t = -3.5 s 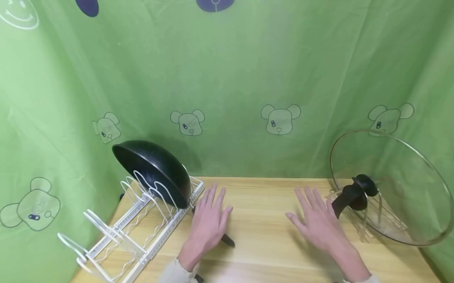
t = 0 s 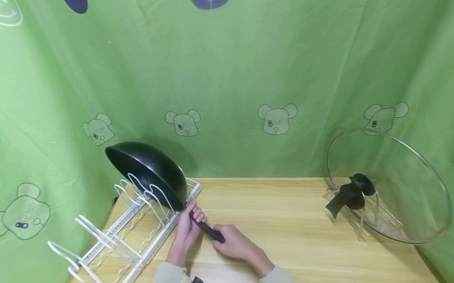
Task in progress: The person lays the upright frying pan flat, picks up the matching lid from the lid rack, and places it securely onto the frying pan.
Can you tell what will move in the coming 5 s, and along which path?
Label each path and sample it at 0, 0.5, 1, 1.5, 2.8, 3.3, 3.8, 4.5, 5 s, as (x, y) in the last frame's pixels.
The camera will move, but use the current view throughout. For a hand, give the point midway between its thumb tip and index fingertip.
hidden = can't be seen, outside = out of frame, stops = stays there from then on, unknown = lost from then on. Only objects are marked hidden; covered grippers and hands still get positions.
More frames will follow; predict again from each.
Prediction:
black frying pan: (149, 175) (149, 175) (149, 175) (149, 175) (146, 168) (146, 158) (158, 152) (179, 142) (198, 141)
left hand: (206, 204) (206, 204) (205, 204) (205, 204) (205, 202) (209, 201) (214, 203) (224, 201) (234, 204)
right hand: (223, 239) (221, 239) (222, 240) (222, 240) (222, 238) (224, 239) (226, 241) (228, 241) (231, 246)

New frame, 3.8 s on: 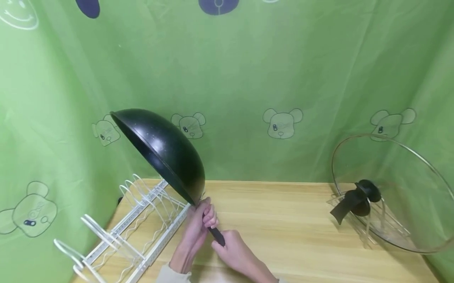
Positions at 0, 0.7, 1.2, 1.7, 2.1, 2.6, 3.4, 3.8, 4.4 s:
black frying pan: (163, 153) (184, 143) (203, 144) (214, 146) (228, 147) (238, 152) (239, 151) (242, 154) (242, 157)
left hand: (218, 205) (228, 203) (238, 206) (243, 210) (250, 214) (256, 220) (257, 220) (259, 222) (262, 221)
right hand: (230, 244) (232, 244) (234, 249) (235, 254) (237, 259) (243, 268) (246, 269) (246, 273) (250, 279)

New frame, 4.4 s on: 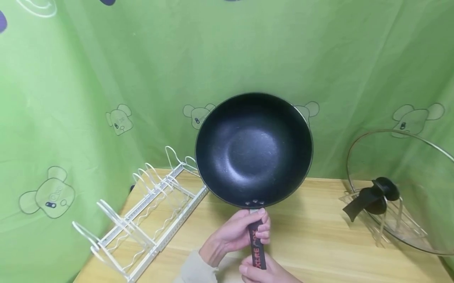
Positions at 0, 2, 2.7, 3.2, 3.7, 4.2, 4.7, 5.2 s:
black frying pan: (254, 150) (258, 163) (258, 168) (256, 171) (258, 176) (262, 182) (268, 186) (271, 187)
left hand: (273, 215) (274, 224) (273, 228) (270, 229) (267, 234) (268, 241) (270, 244) (272, 245)

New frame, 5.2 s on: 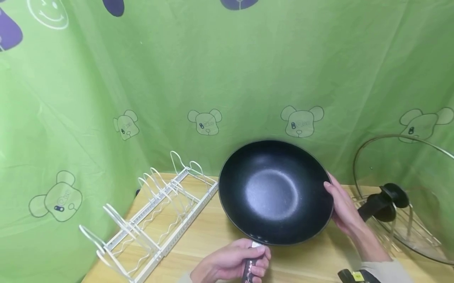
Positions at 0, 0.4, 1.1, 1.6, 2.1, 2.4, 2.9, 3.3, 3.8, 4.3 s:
black frying pan: (275, 192) (279, 187) (284, 188) (287, 190) (285, 192) (283, 194) (285, 203) (287, 206) (290, 206) (292, 207)
left hand: (277, 251) (271, 252) (257, 252) (250, 238) (246, 234) (241, 234) (236, 236) (234, 230) (232, 218) (234, 211)
right hand: (334, 174) (339, 174) (343, 181) (342, 190) (342, 195) (340, 192) (340, 187) (344, 186) (351, 191) (352, 196)

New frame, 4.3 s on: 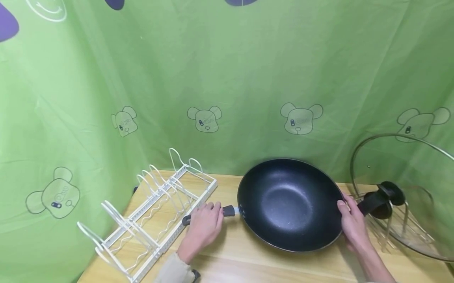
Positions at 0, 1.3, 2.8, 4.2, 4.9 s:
left hand: (233, 209) (232, 202) (243, 201) (332, 188) (354, 188)
right hand: (350, 194) (344, 198) (351, 209) (375, 209) (371, 208)

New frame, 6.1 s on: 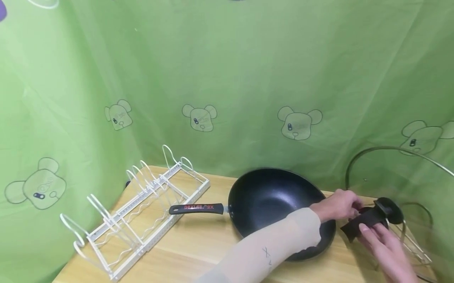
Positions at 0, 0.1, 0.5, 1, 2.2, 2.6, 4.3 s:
glass lid with black handle: (410, 214) (410, 214) (408, 214) (409, 214) (410, 215) (411, 214) (429, 191)

